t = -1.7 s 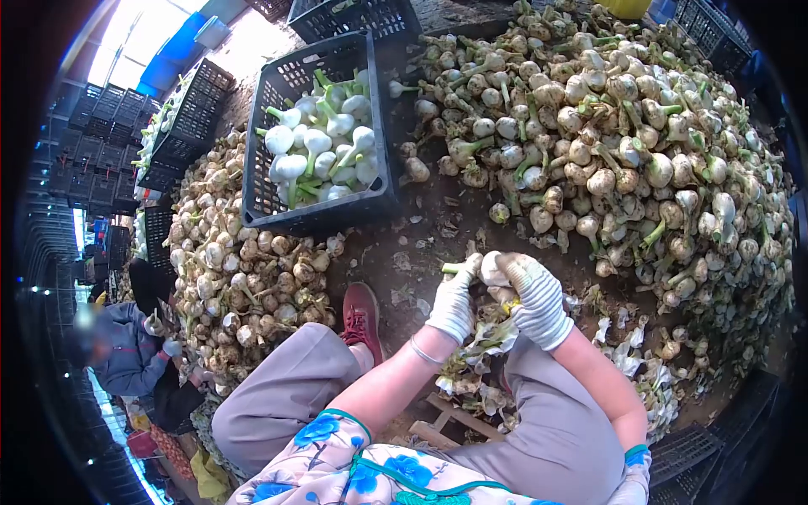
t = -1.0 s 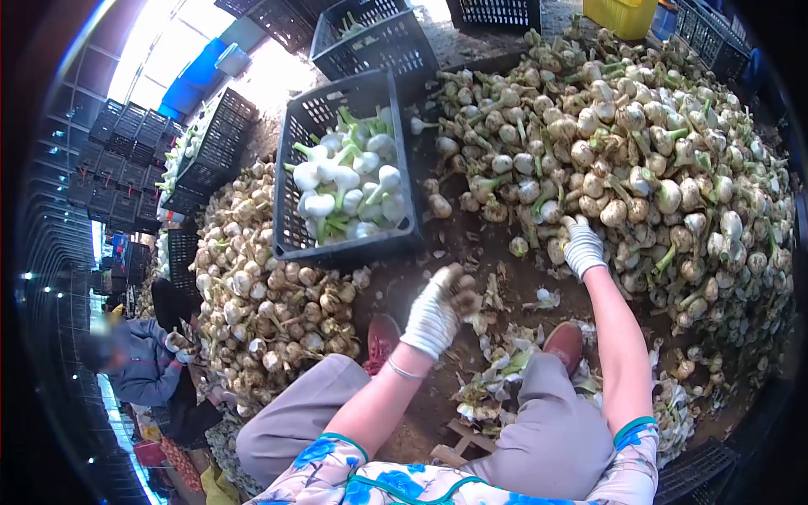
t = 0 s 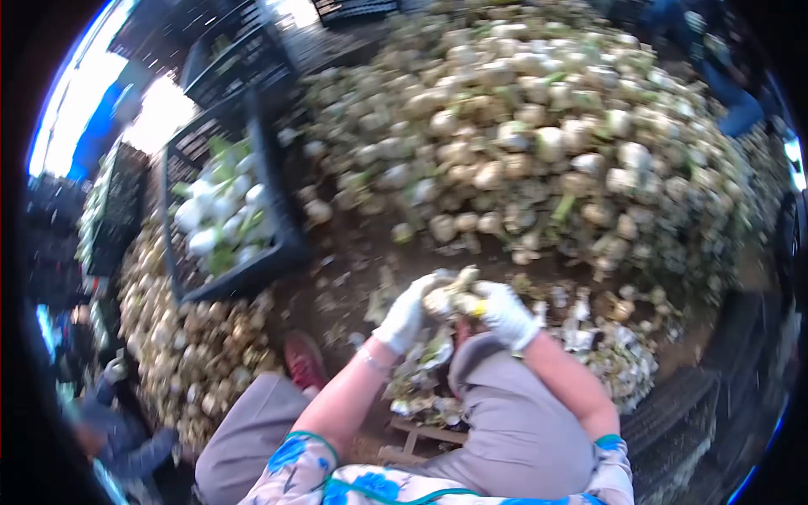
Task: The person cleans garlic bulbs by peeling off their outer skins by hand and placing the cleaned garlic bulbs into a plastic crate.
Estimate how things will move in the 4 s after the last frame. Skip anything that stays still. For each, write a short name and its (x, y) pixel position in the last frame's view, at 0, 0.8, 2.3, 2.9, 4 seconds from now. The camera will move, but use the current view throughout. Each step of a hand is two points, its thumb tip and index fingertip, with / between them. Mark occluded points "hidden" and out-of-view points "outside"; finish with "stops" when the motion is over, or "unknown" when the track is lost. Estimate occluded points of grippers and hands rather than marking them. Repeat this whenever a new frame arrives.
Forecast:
small knife with yellow handle: (475, 307) (463, 299) hidden hidden (445, 300)
garlic bulb with short stem: (442, 300) (426, 287) (355, 258) hidden hidden
large garlic bulb with stem: (442, 227) (442, 227) (442, 227) (437, 230) (406, 296)
left hand: (435, 279)/(452, 276) (444, 303)/(422, 266) (325, 246)/(343, 244) (349, 274)/(366, 273) (420, 299)/(403, 274)
right hand: (463, 298)/(454, 291) (453, 290)/(451, 278) (462, 323)/(463, 313) (441, 232)/(445, 222) (433, 288)/(432, 287)

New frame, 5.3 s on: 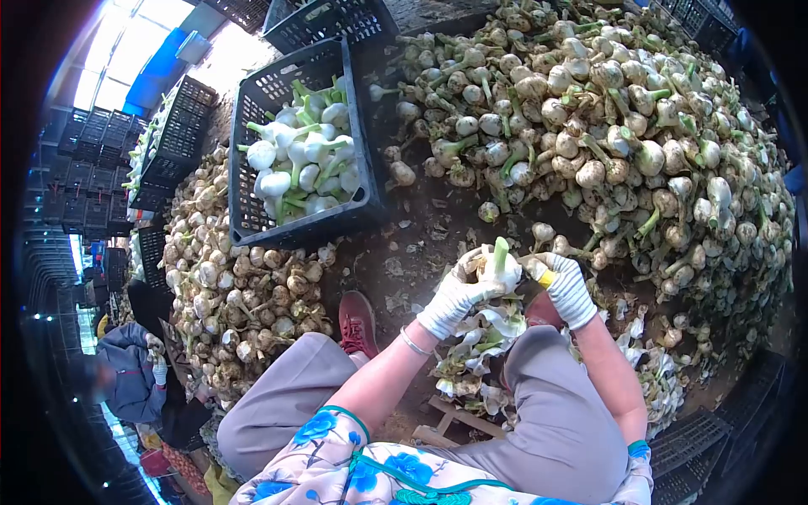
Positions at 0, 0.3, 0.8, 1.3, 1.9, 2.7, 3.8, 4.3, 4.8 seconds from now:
small knife with yellow handle: (544, 276) (537, 288) (531, 286) (513, 317) (483, 360) (547, 288) (530, 291) (553, 289) (546, 285)
large garlic bulb with stem: (500, 271) (506, 286) (496, 272) (493, 267) (463, 257) (249, 185) stops
garlic bulb with long stem: (561, 246) (561, 246) (561, 246) (561, 246) (561, 246) (501, 265) (500, 283) (506, 287) (501, 282)
left hand: (506, 288)/(499, 252) (499, 295)/(502, 260) (492, 263)/(496, 249) (483, 256)/(490, 246) (451, 243)/(467, 244) (504, 261)/(505, 244) (502, 267)/(508, 250) (496, 262)/(515, 263) (494, 270)/(506, 264)
right hand: (528, 271)/(525, 263) (532, 278)/(533, 275) (532, 275)/(536, 267) (519, 306)/(521, 302) (484, 353)/(478, 346) (539, 271)/(543, 256) (525, 284)/(523, 267) (539, 275)/(526, 265) (538, 272)/(520, 270)

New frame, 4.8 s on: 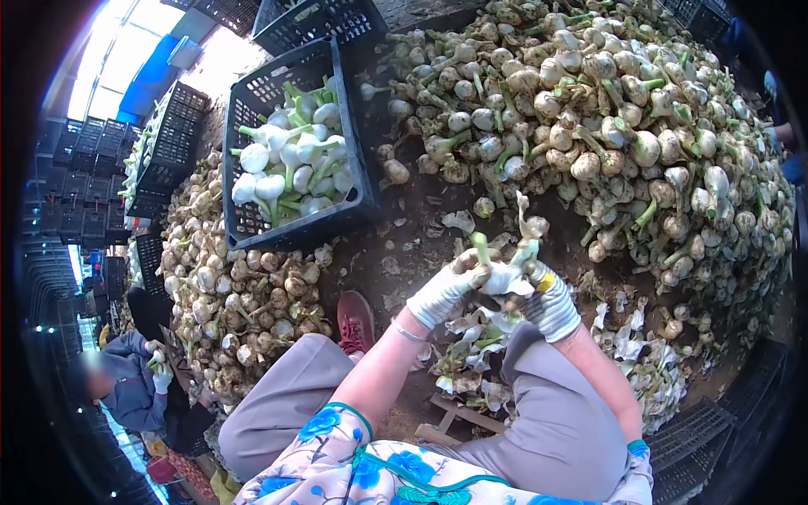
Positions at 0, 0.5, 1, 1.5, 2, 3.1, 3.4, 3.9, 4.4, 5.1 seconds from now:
small knife with yellow handle: (543, 280) (528, 279) (515, 278) (535, 269) (520, 268) (532, 286) (531, 282) (539, 265) (533, 273) (510, 305)
garlic bulb with long stem: (497, 278) (491, 274) (479, 254) outside hidden hidden hidden hidden hidden hidden
small garlic bulb with stem: (537, 227) (537, 227) (537, 227) (537, 228) (491, 263) (494, 273) (499, 265) (503, 285) (469, 256) (459, 248)
left hand: (490, 266)/(502, 260) (479, 262)/(483, 249) (462, 243)/(473, 242) (250, 58)/(290, 53) (496, 273)/(486, 243) (483, 245)/(514, 245) (513, 278)/(488, 238) (507, 288)/(513, 252) (452, 240)/(455, 236) (440, 242)/(461, 237)
right hand: (534, 267)/(516, 266) (521, 306)/(523, 299) (507, 265)/(505, 264) (534, 260)/(546, 241) (518, 249)/(510, 251) (520, 271)/(516, 263) (525, 270)/(522, 261) (535, 256)/(531, 246) (530, 276)/(528, 265) (501, 297)/(496, 292)

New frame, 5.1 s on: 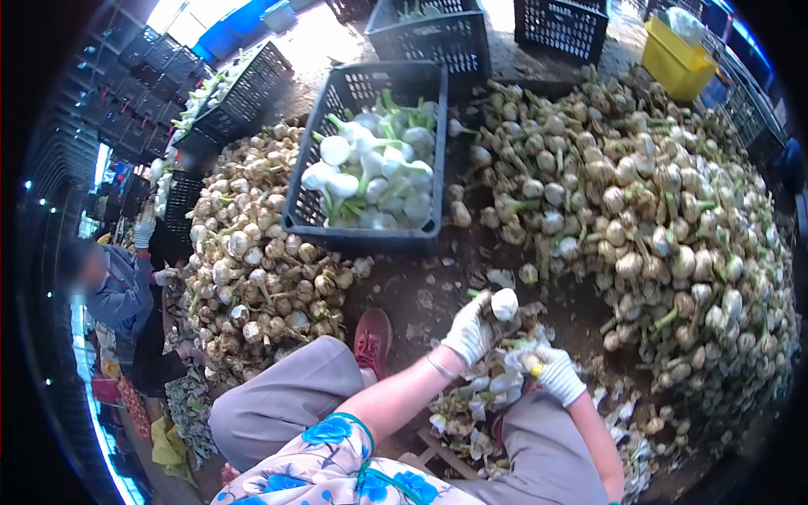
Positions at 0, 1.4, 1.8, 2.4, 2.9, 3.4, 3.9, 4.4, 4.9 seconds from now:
small knife with yellow handle: (534, 367) (573, 350) (566, 372) (554, 354) (562, 343) (573, 343) (563, 359) (559, 355) (554, 355)
garlic bulb with green stalk: hidden (537, 336) (539, 362) (526, 343) (532, 330) (546, 339) (541, 341) (536, 347) (533, 330)
left hand: (489, 293)/(508, 295) (544, 336)/(550, 318) (540, 339)/(552, 347) (532, 318)/(548, 310) (535, 325)/(543, 326) (540, 342)/(553, 320) (537, 338)/(544, 319) (539, 359)/(546, 331) (535, 335)/(542, 316)
right hand: (529, 358)/(524, 353) (566, 327)/(551, 329) (560, 352)/(551, 345) (552, 337)/(552, 331) (553, 330)/(551, 325) (573, 327)/(566, 327) (561, 343)/(559, 333) (560, 342)/(562, 340) (549, 342)/(549, 338)

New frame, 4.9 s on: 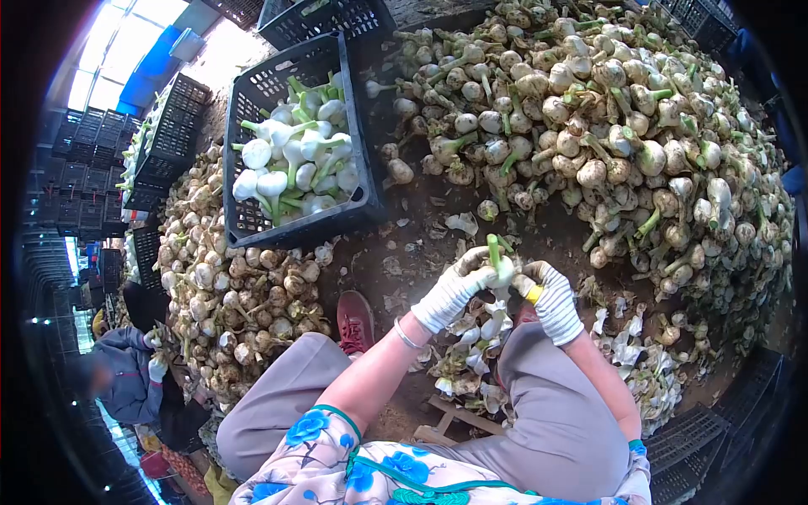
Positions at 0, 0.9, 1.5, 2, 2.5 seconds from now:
small knife with yellow handle: (530, 292) (544, 283) (506, 333) (510, 330) (530, 302)
garlic bulb with green stalk: (499, 270) (490, 263) (483, 266) (473, 254) outside
left hand: (500, 277)/(504, 253) (484, 258)/(490, 242) (480, 237)/(496, 235) (462, 227)/(479, 229) (357, 21)/(370, 34)
right hand: (520, 280)/(520, 274) (538, 274)/(538, 269) (499, 325)/(502, 314) (504, 327)/(505, 321) (524, 296)/(526, 288)

